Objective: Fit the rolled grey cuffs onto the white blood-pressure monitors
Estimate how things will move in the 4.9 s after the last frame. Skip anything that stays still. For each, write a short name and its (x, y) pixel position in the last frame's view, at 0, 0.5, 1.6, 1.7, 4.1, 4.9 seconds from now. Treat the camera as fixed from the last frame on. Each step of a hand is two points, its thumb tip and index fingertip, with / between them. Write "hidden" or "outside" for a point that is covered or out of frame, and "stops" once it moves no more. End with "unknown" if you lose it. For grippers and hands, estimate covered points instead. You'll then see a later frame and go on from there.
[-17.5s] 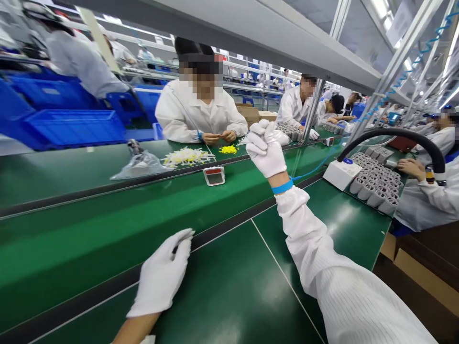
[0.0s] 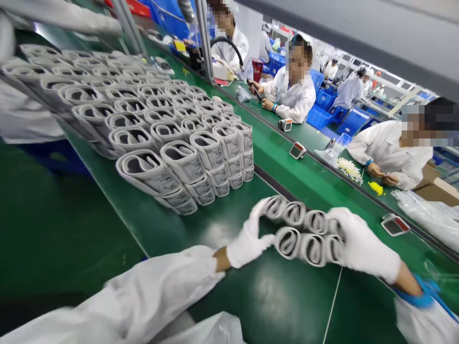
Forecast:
white blood-pressure monitor: hidden hidden hidden hidden (442, 271) (279, 238)
rolled grey cuff: hidden hidden (314, 236) (314, 236) (328, 238) (328, 238)
long row of rolled grey cuffs: (305, 217) (244, 205) (228, 197) stops
short row of rolled grey cuffs: (311, 248) (259, 237) (279, 250) (279, 250) (298, 214) (298, 214)
left hand: (277, 238)/(265, 201) (210, 237)/(212, 218) (264, 246)/(270, 217) (268, 265)/(275, 224) (306, 245)/(318, 228) (284, 217)/(299, 223)

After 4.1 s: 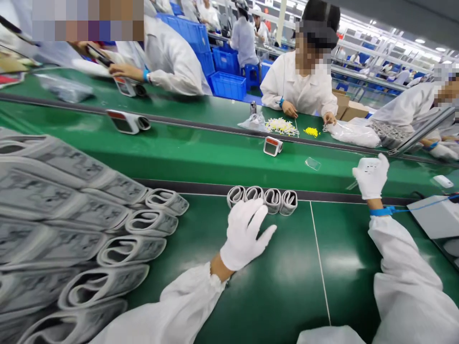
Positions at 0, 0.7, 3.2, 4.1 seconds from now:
white blood-pressure monitor: (370, 169) (233, 243) hidden (221, 253)
rolled grey cuff: (288, 202) (288, 202) hidden (271, 232)
left hand: (270, 225)/(267, 205) (224, 220)/(251, 211) unknown
right hand: (350, 171)/(381, 154) (268, 226)/(282, 194) unknown

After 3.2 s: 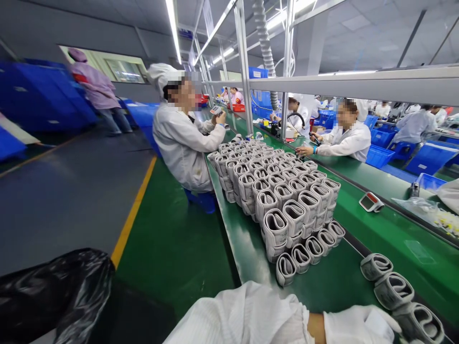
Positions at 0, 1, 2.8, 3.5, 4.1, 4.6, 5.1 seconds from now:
white blood-pressure monitor: hidden (377, 324) hidden (413, 245) (429, 234) (454, 257) outside
rolled grey cuff: hidden outside (432, 262) (433, 276) (448, 261) (442, 294) (448, 302)

